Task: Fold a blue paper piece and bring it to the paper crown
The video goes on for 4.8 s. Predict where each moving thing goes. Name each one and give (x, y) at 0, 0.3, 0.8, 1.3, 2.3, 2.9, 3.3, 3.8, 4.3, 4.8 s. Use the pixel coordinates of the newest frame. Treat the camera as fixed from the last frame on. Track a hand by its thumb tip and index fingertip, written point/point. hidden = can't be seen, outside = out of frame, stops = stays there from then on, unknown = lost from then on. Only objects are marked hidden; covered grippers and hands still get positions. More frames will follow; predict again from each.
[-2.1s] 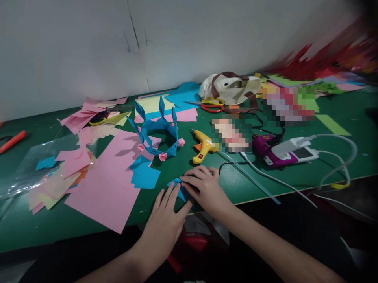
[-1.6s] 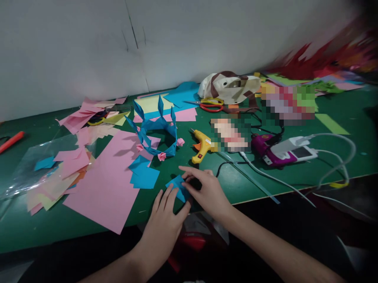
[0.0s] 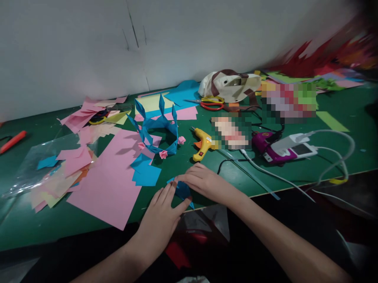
small folded blue paper piece: (181, 190) (182, 191) (182, 190) (176, 182) (174, 178) (174, 178) (174, 177) (174, 176) (173, 173) (173, 173)
left hand: (176, 212)/(190, 198) (177, 209)/(190, 198) (173, 208)/(191, 198) (178, 214)/(176, 182) (161, 190)/(170, 187) (149, 191)/(170, 188) (154, 191)/(172, 188) (157, 194)/(174, 190) (161, 196)/(176, 190) (159, 198)/(177, 191)
right hand: (186, 184)/(176, 182) (188, 183)/(176, 180) (189, 183)/(176, 180) (186, 185)/(182, 180) (179, 191)/(179, 185) (178, 187)/(181, 185) (179, 185)/(182, 186) (180, 183)/(179, 185) (180, 180)/(180, 183) (178, 178)/(181, 178)

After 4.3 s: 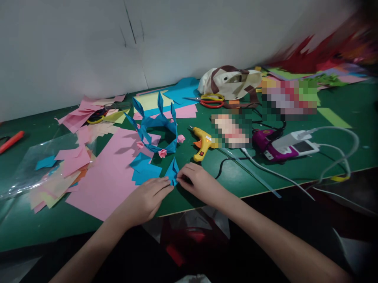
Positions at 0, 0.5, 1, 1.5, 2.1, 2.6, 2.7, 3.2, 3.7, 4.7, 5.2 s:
left hand: (160, 195)/(175, 189) (158, 197)/(176, 190) (160, 197)/(177, 188) (159, 203)/(178, 190) (163, 193)/(172, 192) (168, 188)/(170, 187) (167, 188)/(170, 189) (166, 183)/(165, 189) (166, 182)/(162, 188) (161, 180)/(167, 183) (163, 197)/(173, 182)
right hand: (179, 179)/(180, 182) (178, 178)/(181, 177) (179, 177)/(181, 178) (181, 177)/(179, 177) (178, 185)/(178, 185) (175, 189)/(174, 186) (176, 189)/(174, 187) (175, 180)/(177, 182) (177, 178)/(177, 182) (175, 178)/(175, 179) (176, 181)/(171, 164)

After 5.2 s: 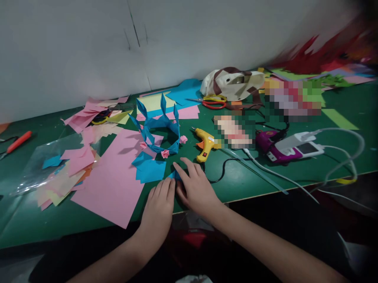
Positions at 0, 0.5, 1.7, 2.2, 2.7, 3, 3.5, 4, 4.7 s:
small folded blue paper piece: (174, 177) (181, 184) (183, 186) (182, 189) (183, 189) (183, 188) (182, 189) (179, 185) (175, 182)
left hand: (165, 197)/(176, 182) (177, 198)/(176, 184) (173, 200)/(178, 184) (173, 200)/(177, 185) (175, 201)/(180, 185) (175, 201)/(180, 184) (174, 202)/(179, 185) (173, 191)/(172, 194) (171, 189)/(172, 194)
right hand: (178, 181)/(173, 165) (179, 174)/(176, 175) (181, 176)/(177, 177) (179, 182)/(178, 184) (181, 183)/(177, 184) (185, 183)/(180, 183) (185, 184)/(183, 187) (186, 189)/(184, 184) (179, 186)/(179, 189)

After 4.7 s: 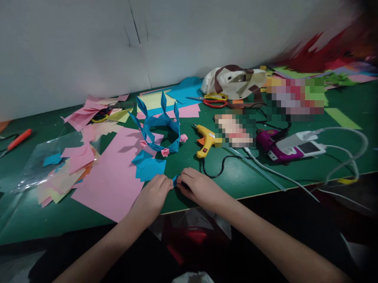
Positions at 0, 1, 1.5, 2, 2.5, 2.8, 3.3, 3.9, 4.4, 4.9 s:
left hand: (171, 187)/(172, 192) (168, 182)/(168, 187) (162, 183)/(165, 184) (166, 181)/(169, 184) (167, 182)/(168, 185) (164, 184)/(168, 184) (171, 185)/(171, 186) (170, 183)/(172, 183) (169, 185)/(170, 187) (170, 187)/(174, 187)
right hand: (179, 184)/(179, 187) (176, 181)/(179, 185) (176, 182)/(180, 184) (176, 183)/(173, 177) (179, 182)/(171, 176) (182, 179)/(171, 179) (181, 182)/(177, 182) (176, 182)/(175, 181) (181, 187)/(173, 184) (179, 187)/(177, 187)

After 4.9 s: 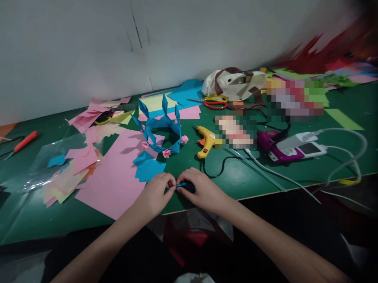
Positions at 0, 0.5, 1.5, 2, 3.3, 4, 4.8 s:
small folded blue paper piece: (180, 185) (179, 185) (183, 178) (185, 179) (178, 176) (182, 179) (183, 189)
left hand: (172, 187)/(175, 188) (174, 186)/(176, 189) (180, 180)/(178, 175) (181, 179)/(179, 175) (175, 175)/(174, 167) (180, 177)/(177, 167) (178, 180)/(174, 179)
right hand: (180, 188)/(178, 188) (179, 185)/(178, 186) (181, 177)/(182, 178) (181, 180)/(179, 179) (179, 177)/(180, 181) (181, 175)/(181, 189) (177, 181)/(178, 192)

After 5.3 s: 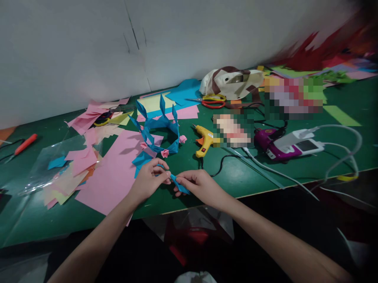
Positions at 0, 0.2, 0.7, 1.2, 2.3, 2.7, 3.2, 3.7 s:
small folded blue paper piece: (179, 185) (179, 185) (181, 186) (183, 181) (156, 158) (155, 159) (157, 158) (154, 156)
yellow hot glue gun: (207, 138) (207, 138) (207, 138) (207, 138) (211, 140) (205, 141) (220, 140) (206, 150)
left hand: (174, 173)/(168, 170) (173, 172)/(166, 169) (173, 172)/(166, 165) (174, 170)/(174, 168) (166, 161)/(161, 159) (162, 158)/(155, 155) (163, 159)/(155, 156) (159, 156)/(152, 147)
right hand: (176, 180)/(176, 190) (176, 179)/(176, 189) (177, 179)/(178, 189) (180, 172)/(178, 182) (201, 151)/(205, 151) (202, 151)/(214, 145) (210, 144)/(205, 145) (193, 160)/(193, 160)

